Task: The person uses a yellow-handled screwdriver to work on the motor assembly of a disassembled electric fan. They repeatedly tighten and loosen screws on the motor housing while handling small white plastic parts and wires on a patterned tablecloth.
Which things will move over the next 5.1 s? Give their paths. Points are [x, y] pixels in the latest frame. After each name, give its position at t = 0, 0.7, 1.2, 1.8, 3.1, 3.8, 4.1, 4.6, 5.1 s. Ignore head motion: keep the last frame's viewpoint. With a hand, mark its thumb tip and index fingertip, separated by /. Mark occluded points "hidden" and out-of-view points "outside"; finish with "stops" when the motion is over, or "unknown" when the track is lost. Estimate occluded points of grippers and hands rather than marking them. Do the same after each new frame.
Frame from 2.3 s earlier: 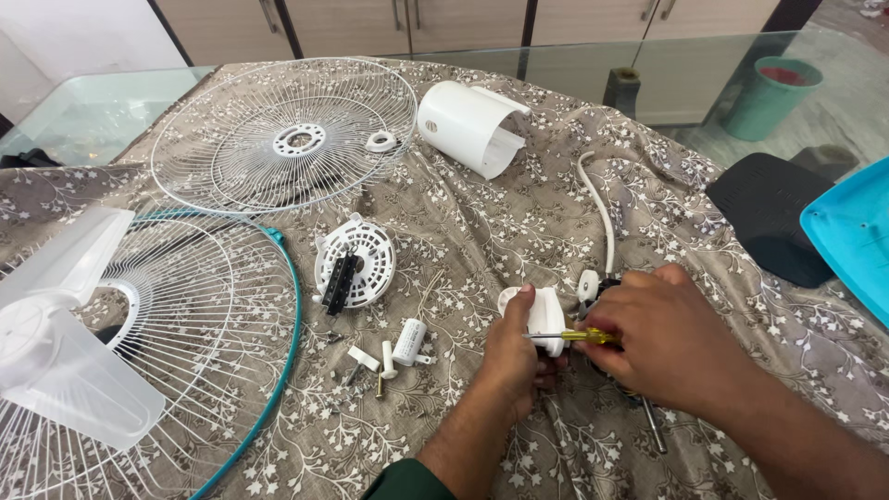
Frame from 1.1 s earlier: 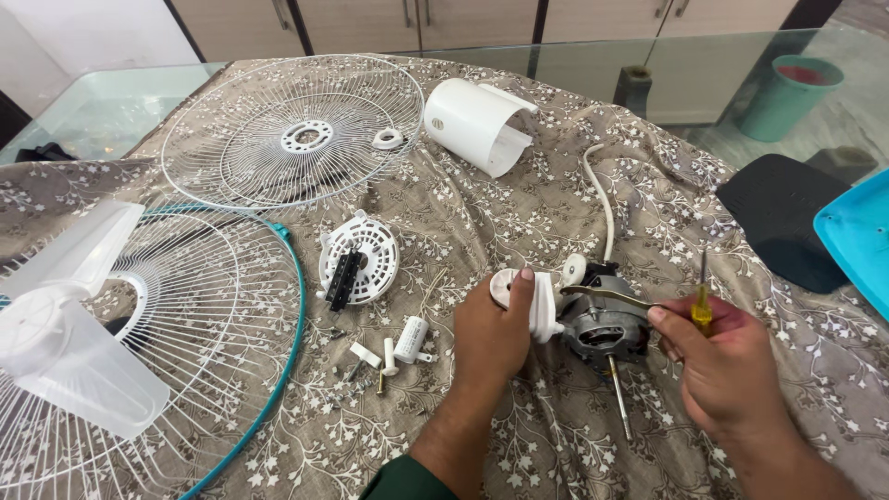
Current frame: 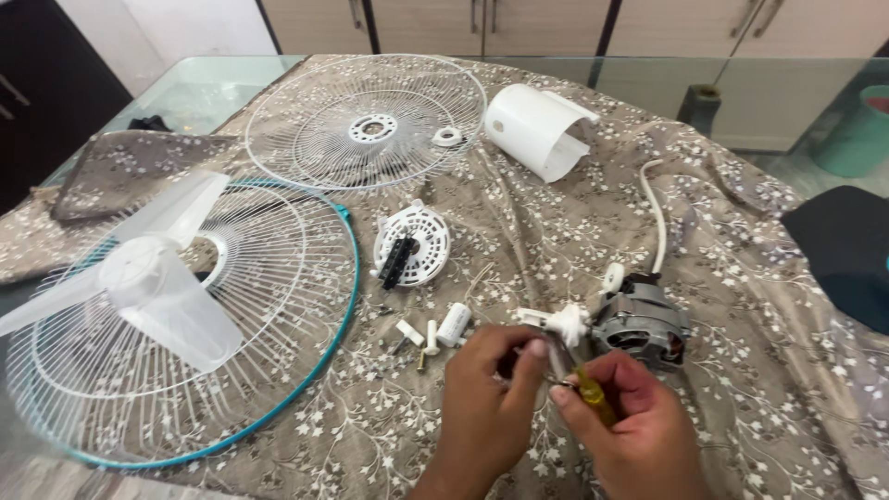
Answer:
yellow-handled screwdriver: [586, 385] [493, 418] [528, 377] [520, 383] [529, 379] [509, 439] [508, 434] [537, 379] [533, 384]
curved brass link strip: [554, 360] [480, 395] [492, 397] [486, 381] [485, 381] [485, 421] [470, 431] [489, 373] [485, 379]
left hand: [534, 352]/[535, 348] [460, 409]/[487, 394] [493, 440]/[511, 394] [373, 400]/[376, 397] [372, 414]/[373, 401] [460, 455]/[450, 406] [446, 432]/[439, 424] [457, 403]/[448, 399] [358, 417]/[355, 404]
right hand: [561, 392]/[577, 386] [477, 437]/[491, 423] [495, 386]/[508, 385] [490, 394]/[508, 398] [500, 389]/[508, 384] [479, 433]/[485, 431] [486, 433]/[488, 430] [508, 384]/[511, 383] [505, 388]/[508, 389]

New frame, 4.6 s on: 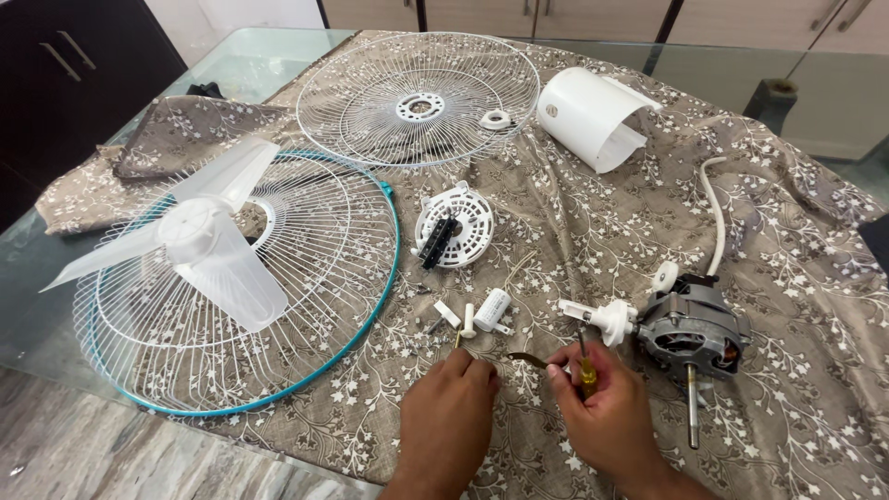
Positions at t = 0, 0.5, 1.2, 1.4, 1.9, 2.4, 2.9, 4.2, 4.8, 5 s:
yellow-handled screwdriver: [586, 368] [581, 374] [563, 409] [559, 418] [564, 396] [883, 319] outside stops
grey fan motor assembly: [690, 328] [690, 328] [690, 328] [690, 328] [690, 328] [690, 328] [688, 331] [690, 336] [733, 312] [707, 310]
curved brass link strip: [529, 358] [525, 363] [503, 405] [508, 413] [449, 395] [446, 392] stops
left hand: [499, 384]/[490, 379] [400, 387]/[397, 375] [476, 434]/[467, 389] [494, 430]/[490, 414] [437, 399]/[427, 374] [483, 387]/[466, 367] [598, 321]/[603, 326] [646, 301]/[642, 300] [750, 308]/[719, 276] [680, 269]/[717, 308]
right hand: [552, 371]/[555, 370] [549, 374]/[552, 375] [529, 410]/[539, 415] [520, 419]/[521, 408] [538, 398]/[552, 380] [843, 333]/[877, 320] [824, 390]/[858, 346] [747, 319]/[744, 301] [839, 317]/[816, 311] [831, 306]/[805, 292]

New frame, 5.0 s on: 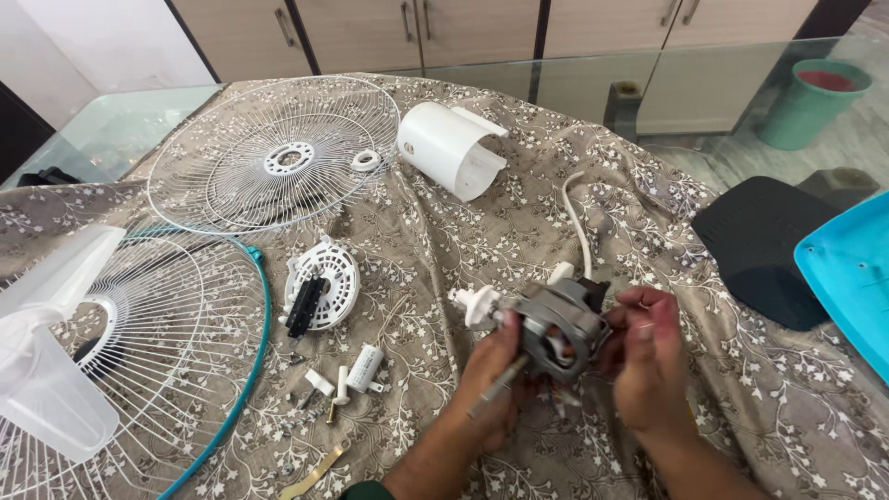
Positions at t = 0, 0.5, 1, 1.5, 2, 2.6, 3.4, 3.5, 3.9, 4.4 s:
grey fan motor assembly: [558, 331] [552, 368] [582, 323] [646, 302] [610, 300] [538, 306] [585, 319] [589, 318] [585, 312] [564, 297]
white sleeved cable: [576, 222] [552, 270] [541, 276] [528, 282] [507, 243] [508, 239] [509, 257] stops
left hand: [506, 306]/[555, 333] [494, 299]/[553, 338] [465, 282]/[536, 340] [565, 380]/[559, 381] [534, 301]/[574, 317] [478, 293]/[499, 284] [570, 366]/[519, 303] [562, 359]/[517, 298] [577, 389]/[529, 299] [525, 349]/[488, 283]
right hand: [636, 319]/[622, 304] [615, 317]/[564, 323] [631, 339]/[572, 335] [694, 316]/[596, 281] [643, 305]/[573, 318] [590, 330]/[567, 307] [644, 300]/[597, 292] [650, 298]/[593, 290] [638, 295]/[576, 293] [590, 345]/[566, 305]

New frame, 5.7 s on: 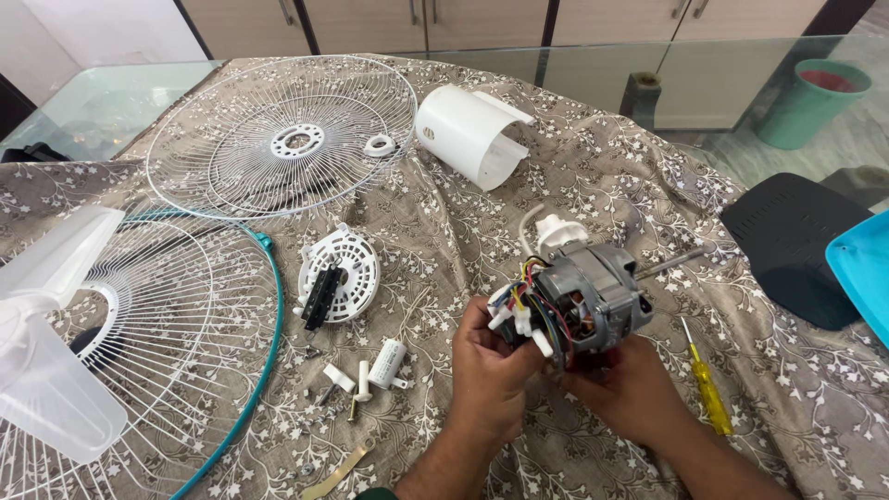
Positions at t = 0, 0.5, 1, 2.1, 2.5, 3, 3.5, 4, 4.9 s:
yellow-handled screwdriver: [704, 381] [704, 381] [704, 381] [704, 381] [704, 381] [704, 381] [677, 396] [518, 470] [522, 461]
grey fan motor assembly: [589, 299] [548, 276] [565, 294] [559, 291] [563, 292] [572, 293] [565, 294] [568, 298] [564, 303]
white sleeved cable: [526, 226] [685, 297] [771, 227] [674, 233] stops
left hand: [547, 337]/[523, 309] [515, 304]/[493, 287] [522, 317]/[507, 295] [511, 317]/[488, 267] [510, 329]/[493, 279] [503, 328]/[493, 289] [502, 331]/[505, 304] [496, 323]/[497, 312] [528, 325]/[505, 290]
right hand: [560, 380]/[559, 363] [697, 304]/[698, 299] [646, 204]/[652, 171] [619, 272]/[611, 274] [614, 274]/[611, 270] [689, 362]/[734, 343] [686, 374]/[683, 373] [567, 396]/[538, 406] [581, 384]/[555, 408]

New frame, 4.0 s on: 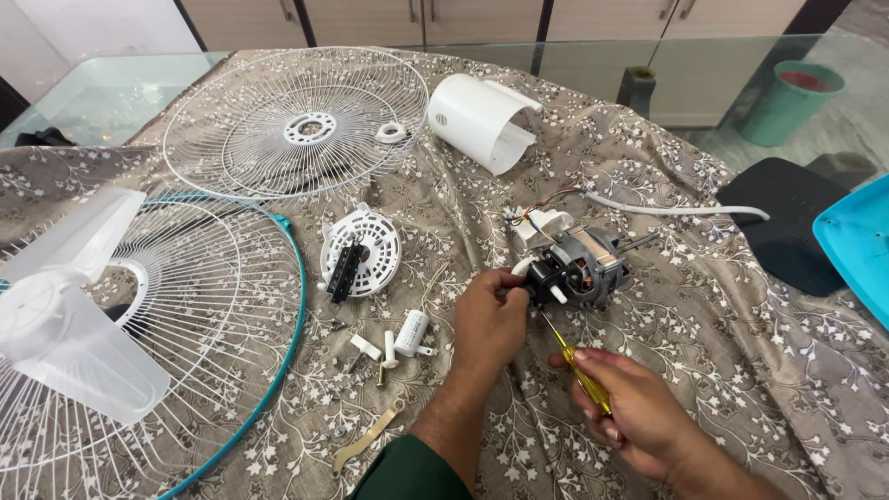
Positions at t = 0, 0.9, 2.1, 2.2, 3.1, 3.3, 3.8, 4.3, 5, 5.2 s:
yellow-handled screwdriver: [578, 367] [587, 360] [594, 347] [600, 346] [585, 337] [584, 344] [597, 345] stops
left hand: [517, 291]/[516, 282] [549, 289]/[524, 260] [552, 291]/[526, 267] stops
right hand: [585, 354]/[557, 365] [597, 343]/[574, 366] [589, 348]/[610, 353] [589, 350]/[611, 348] [598, 342]/[602, 338] [592, 352]/[600, 342] [587, 347]/[616, 322] [599, 340]/[618, 317] [582, 354]/[616, 310] [601, 350]/[617, 319]

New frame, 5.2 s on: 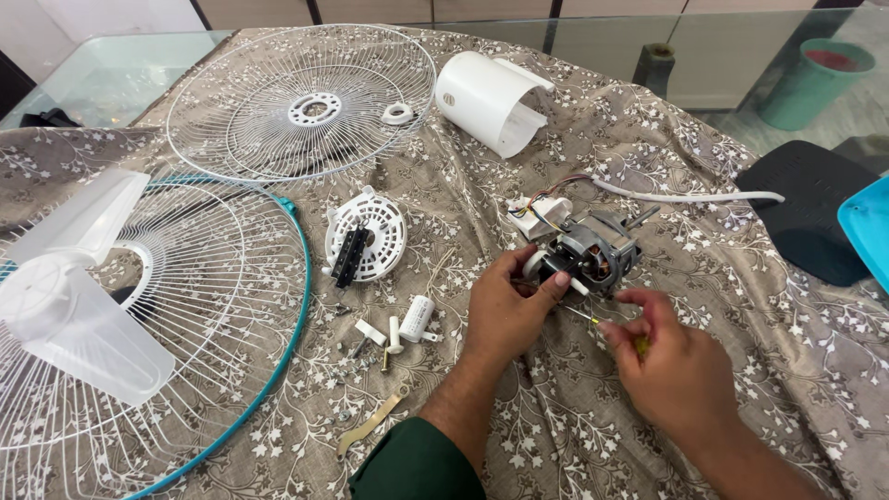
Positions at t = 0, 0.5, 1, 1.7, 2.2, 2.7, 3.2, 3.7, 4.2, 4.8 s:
yellow-handled screwdriver: [606, 328] [588, 324] [586, 311] [570, 352] [620, 331] [619, 311] [614, 311] [614, 308] [617, 310] [627, 314]
left hand: [566, 281]/[535, 254] [546, 258]/[535, 252] [509, 246]/[538, 249] [507, 244]/[536, 251] [563, 271]/[525, 246] [576, 290]/[556, 247] stops
right hand: [611, 337]/[628, 306] [565, 331]/[583, 324] [562, 312]/[571, 300] [552, 366]/[552, 349] [618, 344]/[592, 324] [628, 324]/[606, 306] [625, 327]/[604, 308] [627, 324]/[604, 303] [627, 327]/[609, 307] [618, 323]/[619, 299]

